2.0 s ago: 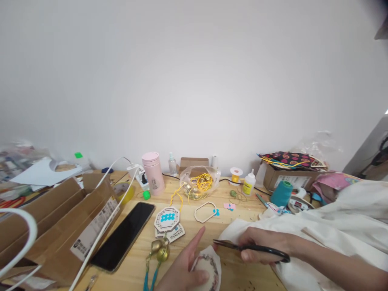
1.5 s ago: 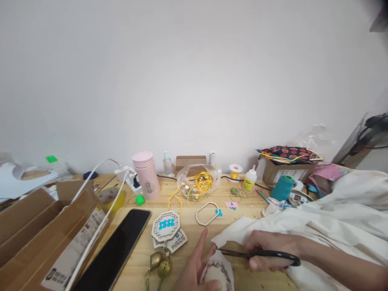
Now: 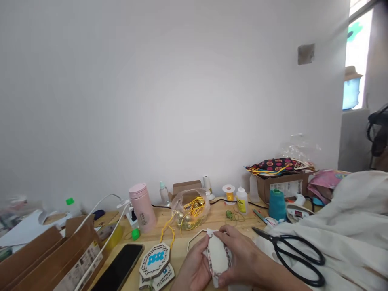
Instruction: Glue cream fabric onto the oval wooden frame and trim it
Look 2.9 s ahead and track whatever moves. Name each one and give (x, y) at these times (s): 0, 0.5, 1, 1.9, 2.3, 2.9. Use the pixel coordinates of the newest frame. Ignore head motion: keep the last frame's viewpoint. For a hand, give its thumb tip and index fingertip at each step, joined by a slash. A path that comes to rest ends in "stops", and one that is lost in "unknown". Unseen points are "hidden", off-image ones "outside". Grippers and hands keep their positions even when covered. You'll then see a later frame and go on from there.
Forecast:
oval wooden frame: (218, 255) (205, 242) (223, 259) (219, 280) (233, 239) (232, 235)
small cream fabric piece: (214, 256) (203, 245) (217, 262) (211, 268) (214, 273) (221, 285)
large cream cloth: (343, 238) (361, 251) (358, 249) stops
left hand: (213, 231)/(217, 231) (200, 231)/(203, 228) (215, 234)/(222, 233) (210, 246)/(205, 235) (208, 253)/(204, 242) outside/(223, 269)
right hand: (221, 287)/(212, 234) (259, 244)/(256, 244) (221, 258)/(226, 250) (225, 274)/(222, 257) (235, 222)/(235, 226) (234, 221)/(236, 225)

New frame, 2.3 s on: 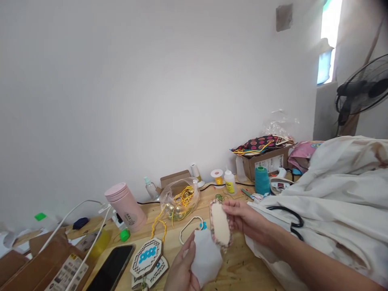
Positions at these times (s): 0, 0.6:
small cream fabric piece: (206, 257) (215, 265)
left hand: (199, 241)/(195, 230) (211, 271)/(216, 250)

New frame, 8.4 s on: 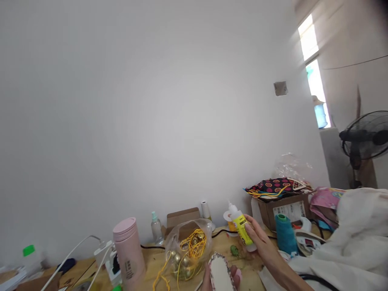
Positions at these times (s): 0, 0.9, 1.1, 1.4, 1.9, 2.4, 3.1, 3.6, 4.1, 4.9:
oval wooden frame: (221, 276) (225, 279) (228, 284) (232, 287) (228, 286) (235, 289) (231, 286) (234, 289) outside outside
glue bottle with yellow label: (242, 227) (249, 234) (250, 238) (248, 237) (251, 231) (252, 235) (254, 234) (252, 238) (251, 238) (253, 240)
left hand: (214, 255)/(225, 264) (216, 258)/(235, 265) (220, 258)/(238, 266) (223, 262)/(241, 269) (222, 263)/(239, 268) (225, 266)/(244, 272) (223, 265)/(241, 269) (224, 265)/(245, 274) (225, 266)/(245, 275) (218, 265)/(242, 277)
right hand: (245, 224)/(239, 217) (248, 233)/(251, 234) (244, 237)/(250, 237) (241, 239)/(245, 237) (247, 234)/(247, 233) (242, 243)/(245, 233) (244, 239)/(246, 231) (241, 246)/(245, 235) (241, 249)/(244, 235) (241, 247)/(245, 240)

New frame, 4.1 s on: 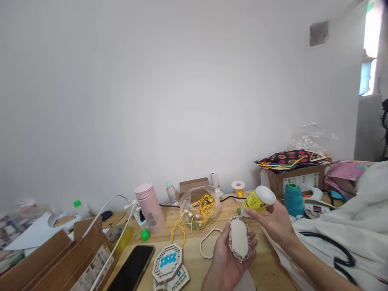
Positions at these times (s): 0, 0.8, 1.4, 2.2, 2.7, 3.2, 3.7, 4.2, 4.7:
glue bottle with yellow label: (257, 200) (259, 202) (252, 177) (250, 195) (250, 195) (252, 194) (254, 194) (263, 187) (254, 202)
left hand: (230, 220)/(249, 227) (224, 219)/(246, 228) (222, 220)/(243, 228) (226, 220)/(241, 223) (226, 220)/(242, 223) (229, 220)/(244, 223) (229, 220)/(245, 224) (227, 219)/(241, 222) (227, 219)/(240, 224)
right hand: (246, 208)/(250, 198) (246, 207)/(250, 202) (241, 183)/(242, 182) (239, 199)/(243, 196) (239, 200)/(244, 196) (241, 201)/(246, 198) (243, 200)/(248, 196) (255, 186)/(254, 184) (237, 206)/(245, 198)

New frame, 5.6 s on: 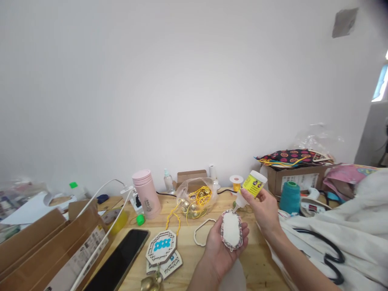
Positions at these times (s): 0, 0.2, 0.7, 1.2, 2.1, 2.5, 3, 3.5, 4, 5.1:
oval wooden frame: (231, 230) (231, 230) (231, 229) (231, 229) (228, 222) (233, 225) stops
glue bottle with yellow label: (251, 188) (253, 188) (254, 188) (254, 187) (233, 176) (237, 174) (242, 171) (242, 171) (242, 167) (237, 172)
left hand: (225, 212)/(241, 217) (225, 213)/(241, 218) (225, 213)/(241, 218) (225, 214)/(241, 219) (220, 210)/(233, 210) (224, 209)/(239, 210) (222, 210)/(237, 209) stops
right hand: (242, 188)/(244, 187) (244, 188)/(245, 186) (244, 188)/(246, 185) (248, 187)/(247, 183) (227, 157)/(228, 165) (231, 157)/(233, 163) (237, 154)/(239, 162) (236, 155)/(240, 163) (235, 152)/(236, 155) (245, 156)/(242, 160)

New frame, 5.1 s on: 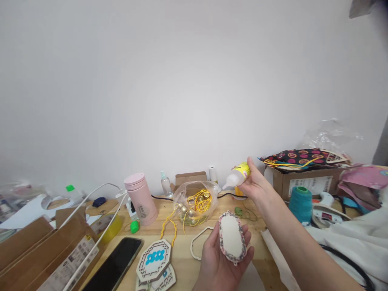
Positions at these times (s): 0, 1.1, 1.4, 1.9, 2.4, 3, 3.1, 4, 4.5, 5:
right hand: (247, 158)/(243, 162) (231, 159)/(233, 171) (232, 158)/(234, 171) (232, 158)/(234, 168) (236, 152)/(236, 159) (227, 160)/(230, 170) (228, 161)/(231, 171) (230, 160)/(232, 170) (226, 164)/(232, 177) (229, 163)/(232, 175)

